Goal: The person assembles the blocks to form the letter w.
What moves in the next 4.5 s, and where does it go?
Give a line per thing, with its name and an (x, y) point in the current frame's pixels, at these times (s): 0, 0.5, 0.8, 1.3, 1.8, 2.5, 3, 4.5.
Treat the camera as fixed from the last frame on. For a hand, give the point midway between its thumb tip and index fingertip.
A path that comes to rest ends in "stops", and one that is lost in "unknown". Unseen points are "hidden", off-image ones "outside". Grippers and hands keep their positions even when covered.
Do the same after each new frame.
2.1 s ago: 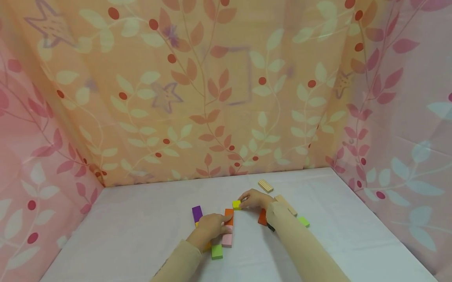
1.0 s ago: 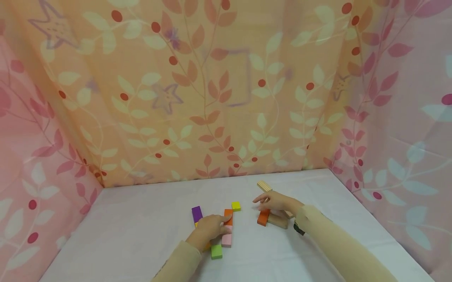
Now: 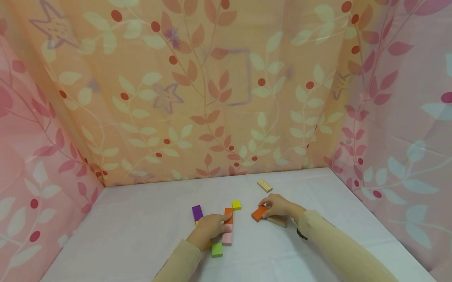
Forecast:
orange rectangular block: (259, 213) (254, 207) (252, 213) (253, 217) (250, 215) stops
right hand: (260, 214) (256, 212) (254, 219) (253, 217) (250, 217) (248, 217) (248, 217) (277, 222)

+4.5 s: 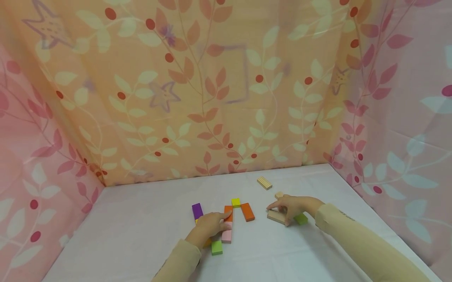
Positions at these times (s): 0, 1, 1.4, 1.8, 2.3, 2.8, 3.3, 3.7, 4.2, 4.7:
medium plain wooden block: (278, 217) (265, 232) (264, 230) (258, 230) stops
right hand: (276, 220) (264, 234) (266, 232) (259, 231) (258, 232) (256, 231) (256, 231) (255, 231) (268, 223) (291, 213)

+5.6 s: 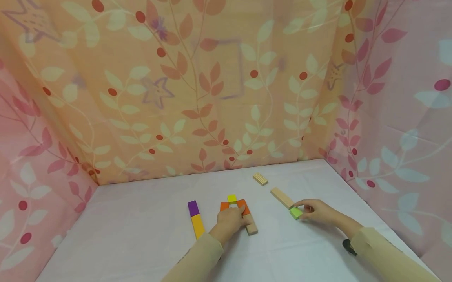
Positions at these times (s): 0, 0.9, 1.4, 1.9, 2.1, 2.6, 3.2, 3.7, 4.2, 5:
light green square block: (296, 212) (289, 221) (279, 230) (268, 238) (266, 239) stops
right hand: (296, 214) (290, 223) (280, 233) (268, 242) (266, 243) (263, 240) (267, 235) (277, 210) (290, 202) (288, 199)

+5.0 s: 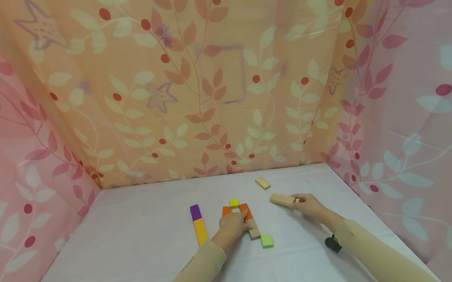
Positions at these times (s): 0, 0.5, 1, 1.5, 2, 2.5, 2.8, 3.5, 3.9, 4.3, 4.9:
long plain wooden block: (284, 201) (278, 211) (275, 220) (275, 220) (274, 217) (271, 218) (271, 218) (274, 221) stops
right hand: (290, 203) (285, 208) (279, 212) (280, 215) (277, 210) (275, 220) (274, 220) (275, 222) (274, 223) (274, 223) (272, 196)

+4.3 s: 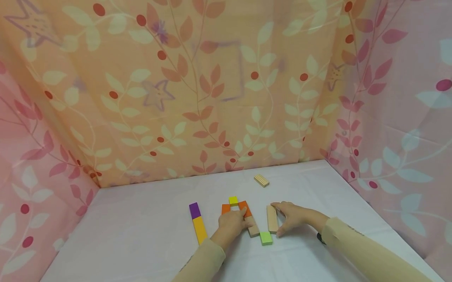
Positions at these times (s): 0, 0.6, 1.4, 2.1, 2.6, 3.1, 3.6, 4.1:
short ridged wooden block: (261, 181) (261, 181) (262, 180) (266, 180) (269, 184) (271, 191) (271, 196) (270, 198)
right hand: (273, 221) (271, 193) (263, 184) (268, 183) (274, 185) (273, 186) (271, 192) (269, 195)

